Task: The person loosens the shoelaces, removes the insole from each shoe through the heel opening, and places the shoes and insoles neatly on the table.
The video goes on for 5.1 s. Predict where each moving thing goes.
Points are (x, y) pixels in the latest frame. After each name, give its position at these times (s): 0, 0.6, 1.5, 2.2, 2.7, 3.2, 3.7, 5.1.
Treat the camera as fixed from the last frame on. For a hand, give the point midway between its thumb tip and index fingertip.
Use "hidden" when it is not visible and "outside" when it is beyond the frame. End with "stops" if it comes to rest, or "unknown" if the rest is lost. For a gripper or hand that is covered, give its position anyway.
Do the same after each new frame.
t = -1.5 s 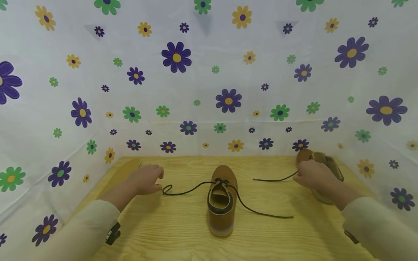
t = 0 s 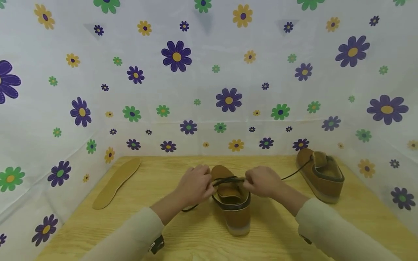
left hand: (203, 183) (227, 185) (211, 177) (213, 181) (215, 179) (215, 179) (215, 181) (217, 178)
right hand: (242, 180) (241, 191) (248, 178) (237, 177) (239, 187) unknown

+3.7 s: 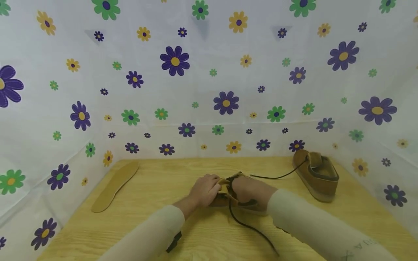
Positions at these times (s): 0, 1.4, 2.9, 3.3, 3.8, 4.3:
tan insole: hidden (263, 149) (217, 157) (211, 164) (206, 174) hidden
left hand: (213, 183) (215, 179) (200, 159) (193, 165) (205, 182) unknown
right hand: (233, 194) (272, 145) (244, 177) (246, 181) (249, 177) unknown

